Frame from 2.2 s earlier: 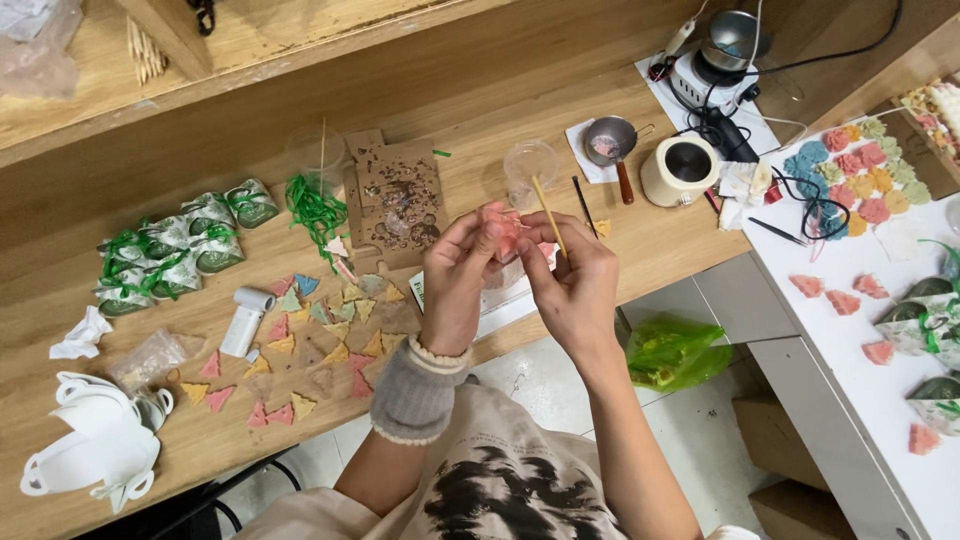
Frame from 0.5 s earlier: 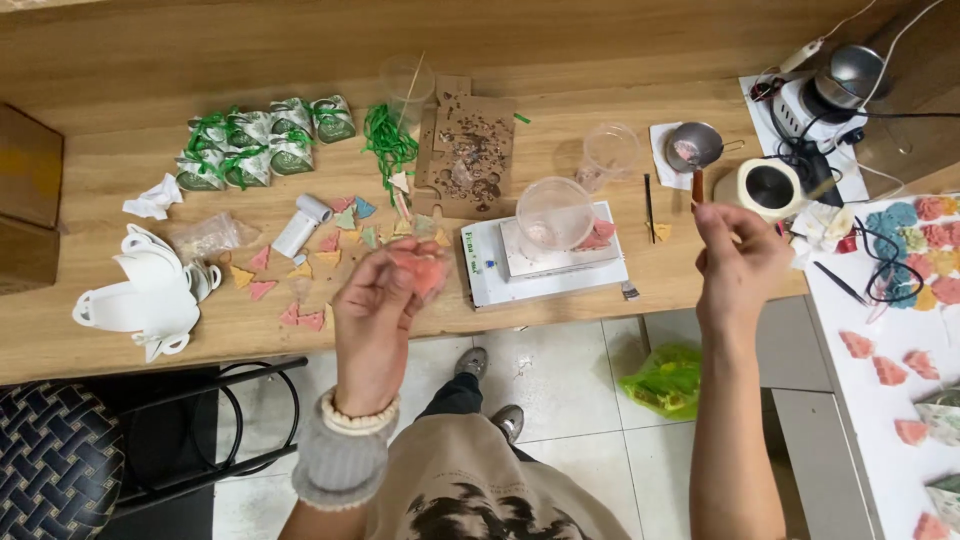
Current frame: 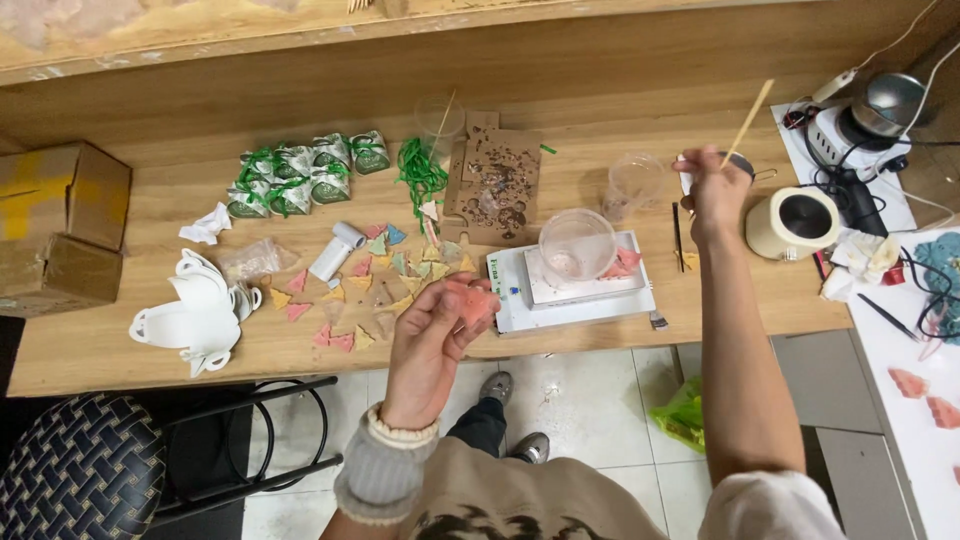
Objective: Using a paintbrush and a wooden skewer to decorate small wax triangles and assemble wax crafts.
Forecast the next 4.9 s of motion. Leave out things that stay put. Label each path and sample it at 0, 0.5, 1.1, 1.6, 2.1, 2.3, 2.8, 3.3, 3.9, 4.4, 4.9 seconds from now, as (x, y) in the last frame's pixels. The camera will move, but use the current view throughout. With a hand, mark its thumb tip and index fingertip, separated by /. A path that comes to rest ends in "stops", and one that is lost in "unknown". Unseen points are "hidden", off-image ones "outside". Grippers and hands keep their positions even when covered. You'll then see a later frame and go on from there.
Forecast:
wooden skewer: (741, 135) (733, 335) (711, 336) (697, 318) (673, 308) (668, 307) (738, 346) (737, 287) (719, 259) (725, 291) (676, 337)
clear triangular mold with pink wax: (471, 305) (581, 269) (609, 274) (602, 272) (611, 260) (611, 259) (603, 250) (605, 251) (606, 264) (608, 260) (602, 256)
left hand: (449, 296)/(465, 281) (563, 263)/(579, 247) (591, 272)/(608, 253) (587, 267)/(598, 254) (596, 261)/(611, 242) (591, 252)/(607, 237) (588, 251)/(594, 230) (594, 247)/(608, 233) (601, 245)/(620, 247) (597, 239)/(622, 247) (587, 233)/(606, 232)
right hand: (706, 146)/(687, 157) (667, 301)/(674, 303) (654, 299)/(658, 310) (696, 307)/(673, 307) (685, 303)/(661, 297) (681, 299)/(656, 295) (716, 307)/(702, 306) (691, 256)/(679, 271) (688, 250)/(663, 271) (716, 272)/(685, 277) (620, 292)/(621, 302)

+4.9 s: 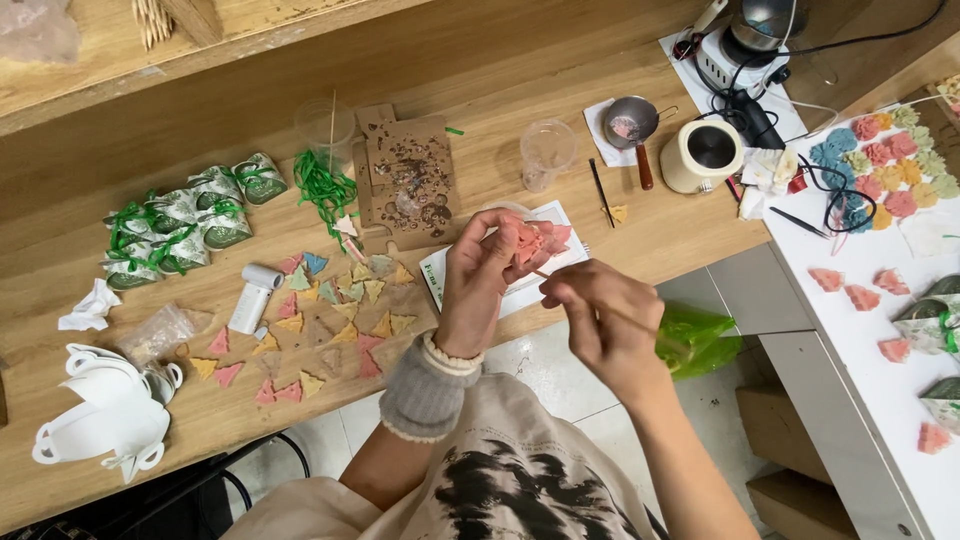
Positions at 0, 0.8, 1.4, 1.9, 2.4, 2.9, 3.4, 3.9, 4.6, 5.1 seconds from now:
wooden skewer: (615, 312) (686, 243) (696, 286) (708, 278) (665, 263) (717, 262) (749, 249) (771, 170) (654, 114) (654, 105)
clear triangular mold with pink wax: (528, 245) (544, 246) (550, 245) (565, 255) (573, 261) (584, 253) (617, 243) (665, 181) (611, 139) (593, 134)
left hand: (507, 226)/(526, 219) (521, 229)/(539, 228) (522, 228)/(547, 216) (543, 230)/(576, 229) (558, 235)/(589, 222) (564, 224)/(597, 210) (598, 215)/(632, 203) (640, 166)/(653, 158) (612, 132)/(605, 126) (580, 116)/(588, 119)
right hand: (552, 280)/(556, 289) (621, 228)/(608, 244) (628, 255)/(616, 266) (646, 241)/(642, 250) (608, 238)/(623, 247) (663, 230)/(643, 239) (693, 218)/(670, 226) (737, 162)/(725, 164) (640, 116)/(633, 120) (633, 105)/(625, 110)

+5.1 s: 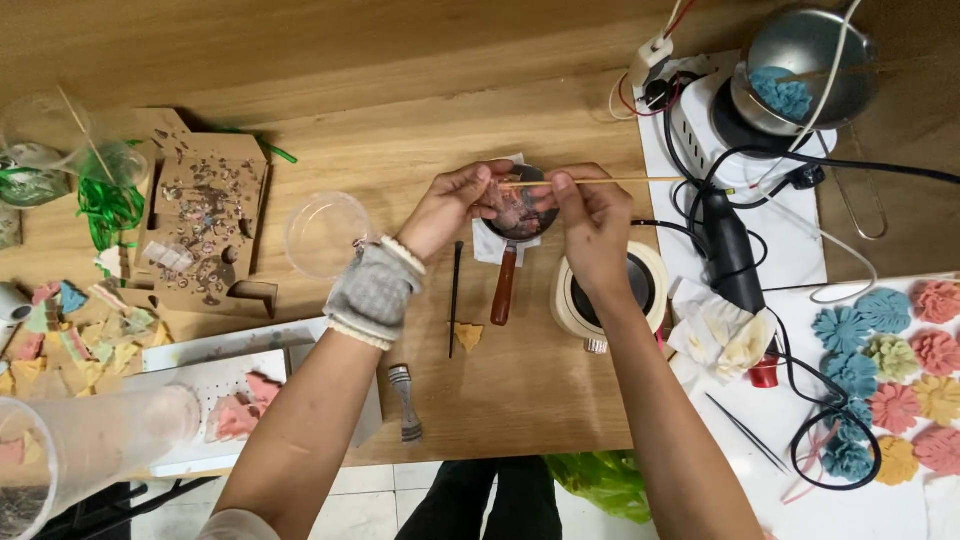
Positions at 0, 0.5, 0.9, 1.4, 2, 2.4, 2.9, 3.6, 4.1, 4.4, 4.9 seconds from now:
wooden skewer: (597, 181) (567, 173) (545, 173) (594, 167) (609, 168) (609, 196) (613, 199) (582, 211) (591, 214) (590, 223) (576, 223)
clear triangular mold with pink wax: (510, 197) (505, 191) (506, 187) (497, 181) (508, 186) (524, 192) (526, 183) (517, 180) (509, 173) (512, 180) (501, 187)
left hand: (487, 168)/(513, 168) (507, 177)/(518, 173) (508, 173)/(519, 180) (478, 155)/(506, 162) (490, 157)/(523, 168) (502, 166)/(534, 172) (499, 158)/(532, 156) (496, 166)/(527, 155) (473, 161)/(509, 146) (474, 169)/(505, 153) (480, 177)/(502, 156)
right hand: (557, 176)/(547, 178) (537, 174)/(530, 178) (528, 173)/(519, 178) (557, 163)/(547, 168) (571, 164)/(564, 167) (580, 181)/(570, 184) (580, 183)/(572, 188) (554, 198)/(545, 202) (563, 199)/(547, 198) (563, 204)/(545, 203) (555, 206)/(542, 203)

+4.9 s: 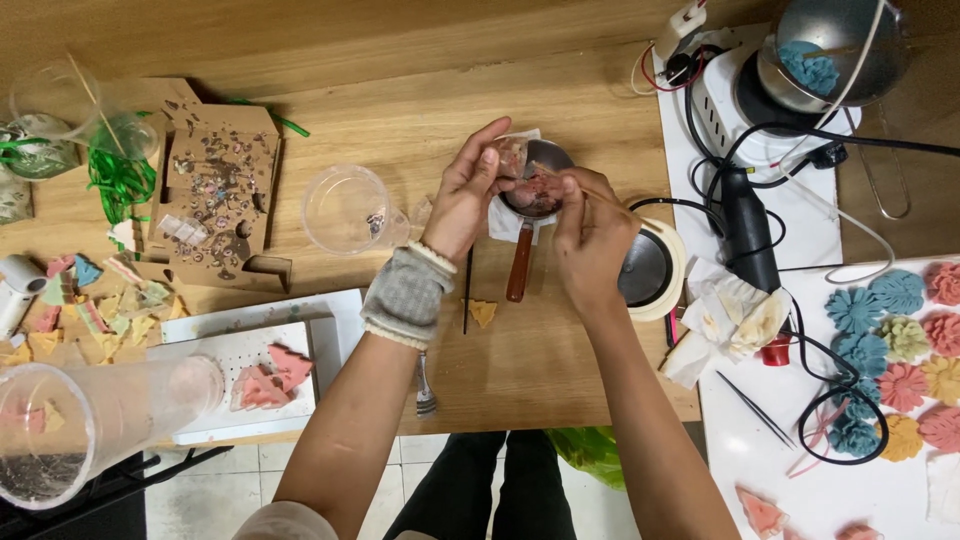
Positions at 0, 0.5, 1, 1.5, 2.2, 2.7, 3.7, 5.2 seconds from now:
wooden skewer: (588, 193) (600, 181) (625, 154) (602, 142) (605, 145) (609, 159) (606, 151) (564, 201)
clear triangular mold with pink wax: (510, 158) (521, 161) (530, 147) (528, 149) (521, 146) (523, 154) (533, 157) (521, 149)
left hand: (489, 147)/(511, 125) (505, 152)/(517, 118) (511, 133)/(536, 105) (520, 140)/(537, 116) (503, 135)/(524, 115) (497, 131)/(530, 129) (512, 142)/(543, 137) (495, 137)/(525, 123)
right hand: (566, 176)/(553, 173) (570, 165)/(557, 166) (595, 145)/(577, 154) (567, 139)/(558, 147) (574, 134)/(563, 137) (578, 140)/(564, 145) (573, 149)/(561, 154) (547, 189)/(538, 179)

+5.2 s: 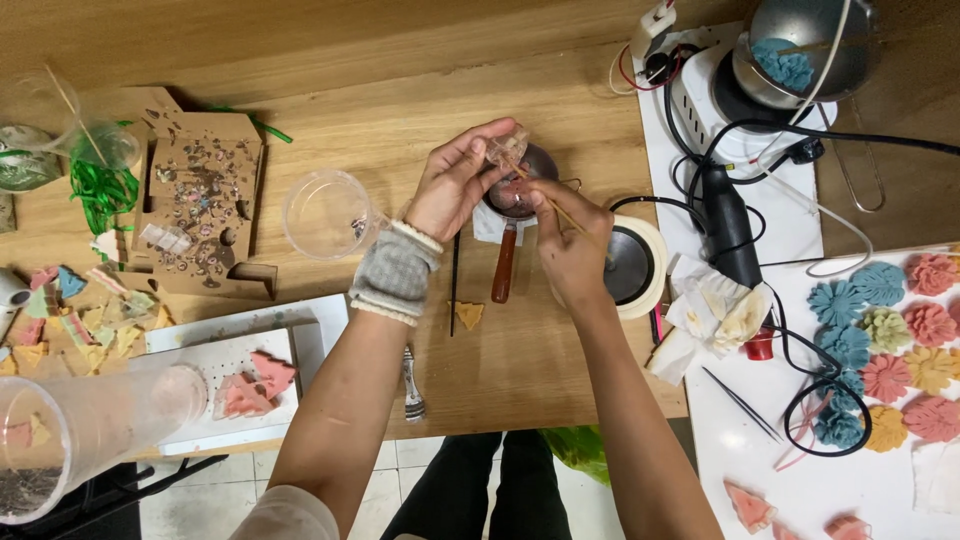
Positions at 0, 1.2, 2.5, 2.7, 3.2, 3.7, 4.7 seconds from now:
wooden skewer: (549, 201) (588, 164) (600, 172) (573, 167) (590, 166) (589, 184) (616, 180)
left hand: (480, 138)/(510, 124) (497, 144)/(522, 126) (488, 142)/(509, 128) (504, 156)/(521, 136) (517, 162)/(530, 144) (499, 154)/(515, 140) (496, 148)/(523, 135)
right hand: (532, 189)/(523, 180) (559, 153)/(549, 157) (564, 168)/(553, 160) (553, 167)/(540, 162) (562, 167)/(549, 159) (565, 175)/(560, 166) (586, 172)/(575, 166)

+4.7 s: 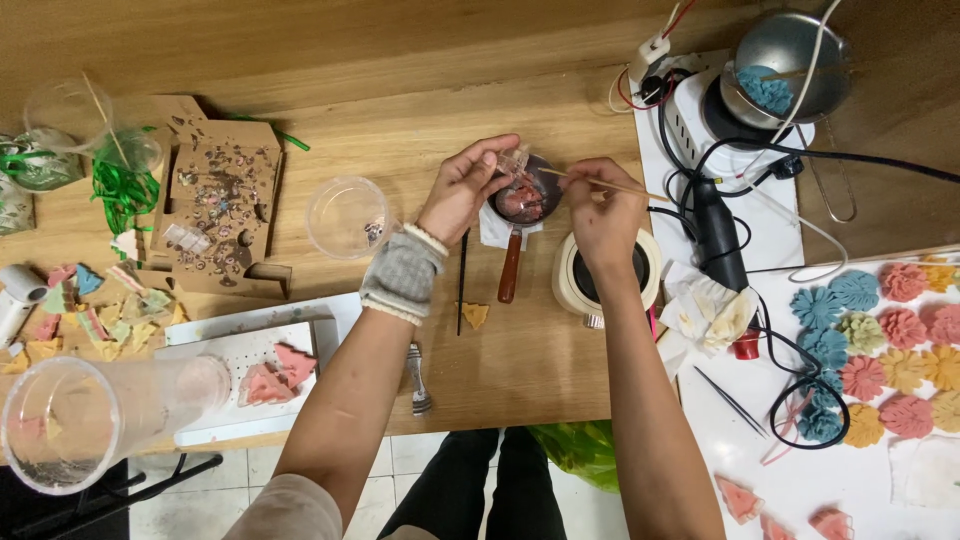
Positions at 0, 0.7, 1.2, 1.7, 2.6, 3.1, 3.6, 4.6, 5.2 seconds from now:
wooden skewer: (606, 185) (588, 190) (642, 197) (691, 408) (591, 450) (610, 455) (634, 465) (664, 453) (687, 455)
clear triangular mold with pink wax: (511, 160) (478, 196) (460, 263) (492, 325) (463, 358) (460, 393) (470, 415) (476, 416) (489, 409)
left hand: (492, 153)/(517, 142) (453, 188)/(477, 173) (429, 263)/(457, 244) (460, 337)/(484, 284) (422, 392)/(449, 296) (443, 433)/(457, 343) (457, 434)/(471, 369) (465, 423)/(482, 372) (487, 419)/(500, 372)
right hand: (578, 177)/(568, 171) (579, 197)/(564, 187) (625, 196)/(618, 189) (647, 387)/(648, 375) (540, 422)/(527, 416) (536, 423)/(533, 414) (556, 428)/(551, 418) (587, 416)/(576, 401) (602, 422)/(589, 405)

